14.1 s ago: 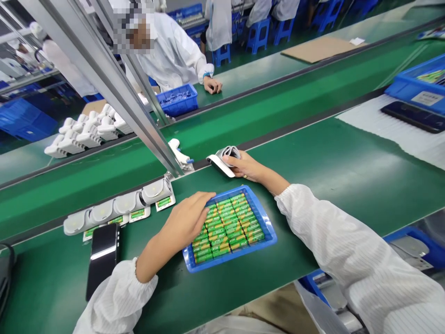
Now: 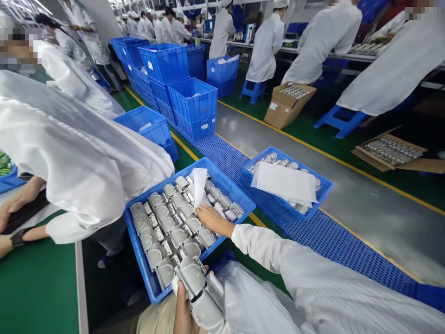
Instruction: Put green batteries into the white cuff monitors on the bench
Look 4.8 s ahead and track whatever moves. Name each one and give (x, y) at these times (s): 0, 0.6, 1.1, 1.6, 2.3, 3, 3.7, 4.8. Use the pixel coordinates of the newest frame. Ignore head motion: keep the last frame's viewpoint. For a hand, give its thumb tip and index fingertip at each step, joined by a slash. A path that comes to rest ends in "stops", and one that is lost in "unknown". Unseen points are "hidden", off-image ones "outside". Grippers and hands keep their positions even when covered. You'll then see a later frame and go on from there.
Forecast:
bunch of white and grey cuff monitors: (200, 293) (200, 290) (202, 290) (202, 298) (202, 300) (205, 297) (205, 297) (217, 309)
white liner sheet: (200, 186) (201, 188) (217, 199) (214, 210) stops
white monitor with grey cuff: (197, 193) (197, 193) (197, 193) (198, 194) (199, 192) (196, 192) (188, 212) (204, 202)
left hand: (184, 278)/(197, 269) (184, 275)/(197, 264) (185, 276)/(200, 265) (181, 285)/(201, 271) (181, 284)/(199, 269) (184, 283)/(195, 265) (186, 294)/(188, 266) (220, 321)/(215, 279)
right hand: (201, 216)/(197, 216) (201, 217)/(196, 216) (229, 195)/(226, 188) (199, 196)/(204, 192) (200, 196)/(208, 190) (198, 196)/(208, 191) (197, 259)/(203, 260) (206, 203)/(214, 199)

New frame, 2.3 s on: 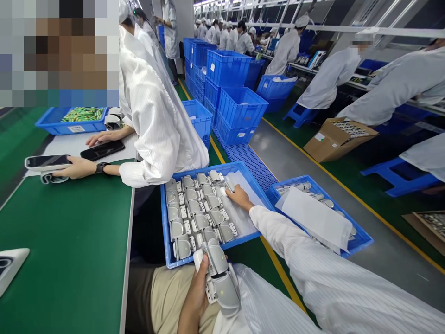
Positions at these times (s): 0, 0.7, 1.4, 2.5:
bunch of white and grey cuff monitors: (219, 276) (219, 276) (220, 276) (233, 289)
white monitor with grey cuff: (227, 187) (225, 186) (223, 197) (229, 198)
left hand: (205, 253)/(218, 250) (205, 254)/(213, 246) (210, 262)/(208, 244) (239, 298)/(234, 264)
right hand: (226, 190)/(235, 189) (224, 190)/(235, 190) (221, 241)/(222, 245) (232, 199)/(238, 199)

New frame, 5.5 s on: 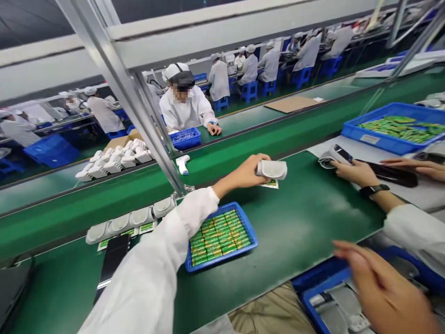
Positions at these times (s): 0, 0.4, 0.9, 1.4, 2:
white cuff monitor with green batteries: (271, 173) (239, 191) (220, 189) (220, 200) (227, 202)
left hand: (270, 182)/(273, 164) (238, 203)/(239, 180) (210, 180)/(216, 177) (216, 177)/(216, 187) (222, 181)/(222, 190)
right hand: (330, 239)/(313, 233) (245, 196)/(246, 185) (233, 216)/(225, 215) (221, 220)/(214, 217) (228, 222)/(221, 214)

